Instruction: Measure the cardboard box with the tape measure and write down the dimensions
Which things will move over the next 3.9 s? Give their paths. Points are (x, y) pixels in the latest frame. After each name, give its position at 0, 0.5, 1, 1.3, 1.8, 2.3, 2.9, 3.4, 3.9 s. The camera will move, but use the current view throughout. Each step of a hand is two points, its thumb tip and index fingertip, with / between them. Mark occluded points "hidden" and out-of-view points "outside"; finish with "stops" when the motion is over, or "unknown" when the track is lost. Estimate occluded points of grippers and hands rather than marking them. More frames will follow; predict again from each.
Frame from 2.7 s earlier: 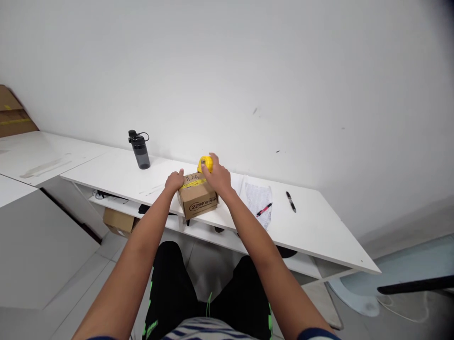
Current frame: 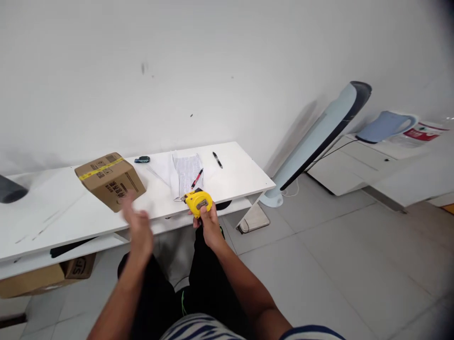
yellow tape measure: (199, 202) (161, 197) (152, 193) (156, 193) stops
red pen: (197, 178) (195, 177) (211, 183) (216, 179) (219, 176) stops
left hand: (140, 206)/(135, 191) (165, 190)/(161, 197) (184, 189)/(177, 184) (217, 200)/(210, 189) (218, 201)/(211, 188) unknown
right hand: (198, 206)/(196, 200) (204, 173)/(197, 169) (203, 182)/(202, 178) (209, 175)/(209, 175) (205, 176)/(212, 183) stops

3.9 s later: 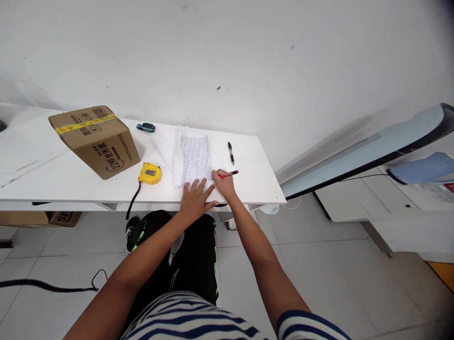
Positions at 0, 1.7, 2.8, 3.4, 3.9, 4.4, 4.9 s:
small cardboard box with yellow tape: (96, 142) (97, 161) (126, 181) (128, 179) (116, 183) (117, 184) (123, 183)
yellow tape measure: (150, 173) (151, 169) (107, 152) (134, 151) (83, 130) (88, 135) (97, 141)
red pen: (227, 174) (187, 162) stops
left hand: (216, 202)/(214, 186) (59, 150)/(76, 146) (90, 161)/(91, 147) (92, 159)/(96, 146) (41, 158)/(23, 150) (78, 144)/(92, 144) (87, 147)/(98, 146)
right hand: (213, 172)/(217, 181) (142, 174)/(152, 158) (112, 162)/(90, 144) (127, 162)/(115, 136) (69, 129)/(71, 95) (71, 147)/(82, 114) (81, 149)/(92, 129)

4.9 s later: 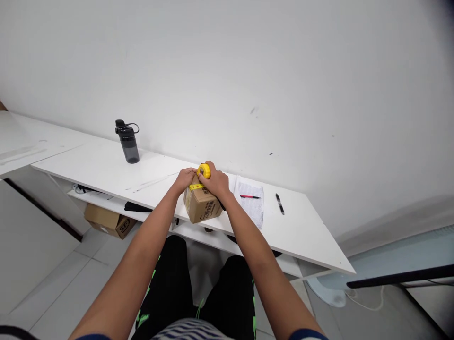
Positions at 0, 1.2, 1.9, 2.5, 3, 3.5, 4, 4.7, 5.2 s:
small cardboard box with yellow tape: (202, 201) (203, 201) (183, 205) (185, 203) (186, 201) (189, 195) (189, 195) (187, 190) (187, 190)
yellow tape measure: (204, 171) (203, 170) (188, 175) (175, 180) (175, 175) (176, 171) (175, 172) (223, 180) (214, 178)
left hand: (195, 173)/(199, 173) (195, 172)/(200, 171) (161, 190)/(161, 188) (167, 189)/(166, 183) (170, 183)/(169, 173) (172, 181)/(172, 172) (170, 182)/(170, 174) stops

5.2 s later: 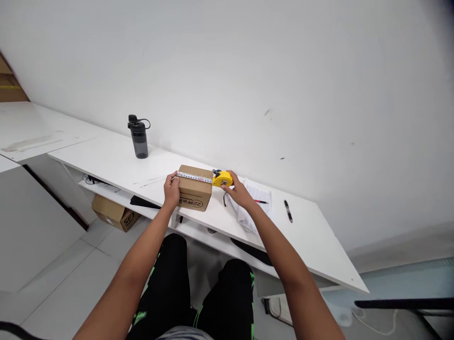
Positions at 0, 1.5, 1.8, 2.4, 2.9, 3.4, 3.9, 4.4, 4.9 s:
small cardboard box with yellow tape: (194, 188) (193, 178) stops
yellow tape measure: (223, 178) (267, 243) (272, 249) hidden hidden (240, 296) (240, 296) outside outside
red pen: (261, 201) (260, 195) (274, 199) (290, 229) (283, 226) (269, 209) stops
left hand: (176, 178)/(177, 173) (273, 251)/(266, 243) (278, 257)/(277, 246) (270, 245)/(272, 247) (229, 266)/(230, 262) (216, 266)/(216, 266) (250, 310)/(248, 301) outside outside/(249, 327)
right hand: (222, 186)/(225, 170) (270, 200)/(269, 194) (275, 203)/(273, 201) (284, 214)/(277, 219) (281, 215)/(278, 214) (301, 233)/(309, 223) outside outside outside

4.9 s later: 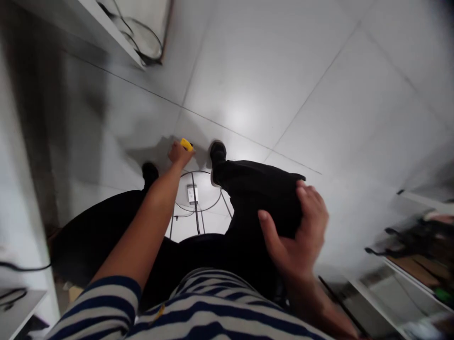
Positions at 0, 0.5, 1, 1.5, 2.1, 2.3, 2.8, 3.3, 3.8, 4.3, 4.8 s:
left hand: (195, 151)/(180, 144) (145, 288)/(110, 253) unknown
right hand: (262, 213)/(298, 186) (155, 234)/(154, 174) unknown

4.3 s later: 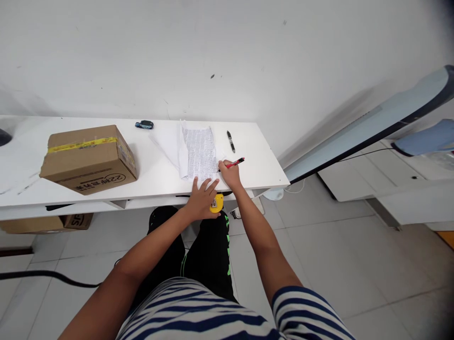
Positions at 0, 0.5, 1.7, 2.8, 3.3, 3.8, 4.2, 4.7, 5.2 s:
small cardboard box with yellow tape: (90, 160) (90, 160) (110, 174) (108, 175) (94, 174) (105, 176) (104, 177) (110, 166) (110, 174)
yellow tape measure: (216, 203) (213, 200) (29, 163) (30, 158) (51, 138) (55, 138) (52, 139) (131, 156) (63, 139)
red pen: (233, 163) (211, 163) hidden (205, 167) stops
left hand: (220, 214)/(218, 196) (218, 218)/(214, 194) (66, 181)/(40, 169) (66, 177)/(43, 168) (89, 176)/(58, 175) (53, 152)/(55, 145) (61, 153)/(73, 149) (67, 153)/(74, 141) (61, 152)/(74, 145)
right hand: (220, 162)/(224, 171) (212, 165)/(216, 152) (33, 171)/(32, 157) (27, 171)/(24, 142) (44, 142)/(53, 118) (49, 146)/(41, 121) (48, 150)/(42, 129) (123, 162)/(119, 145) (59, 149)/(57, 125)

